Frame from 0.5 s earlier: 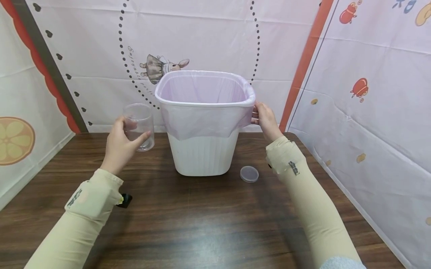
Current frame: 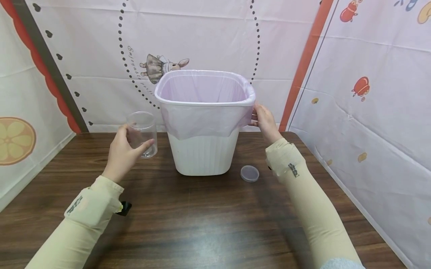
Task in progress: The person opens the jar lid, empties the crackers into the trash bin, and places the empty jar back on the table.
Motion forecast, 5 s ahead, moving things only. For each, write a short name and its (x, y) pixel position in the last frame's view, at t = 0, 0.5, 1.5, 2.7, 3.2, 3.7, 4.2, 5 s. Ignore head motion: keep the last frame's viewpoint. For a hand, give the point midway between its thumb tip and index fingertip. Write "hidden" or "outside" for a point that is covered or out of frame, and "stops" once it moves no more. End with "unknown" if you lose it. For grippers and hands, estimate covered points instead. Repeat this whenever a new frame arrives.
clear plastic jar: (143, 134) (145, 140) (156, 152) (168, 159) (175, 164) (180, 168) (188, 174) (193, 182)
left hand: (140, 132) (142, 138) (154, 150) (166, 159) (173, 164) (179, 169) (186, 175) (191, 183)
right hand: (249, 106) (248, 109) (244, 130) (241, 140) (239, 143) (237, 145) (236, 145) (231, 156)

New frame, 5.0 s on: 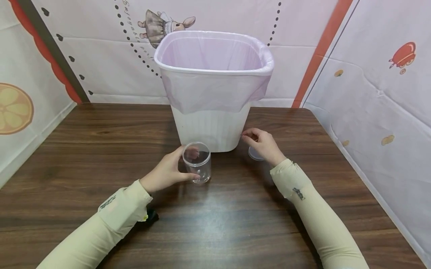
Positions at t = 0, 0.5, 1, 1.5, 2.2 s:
right hand: (240, 136) (228, 153) (224, 160) (223, 161) unknown

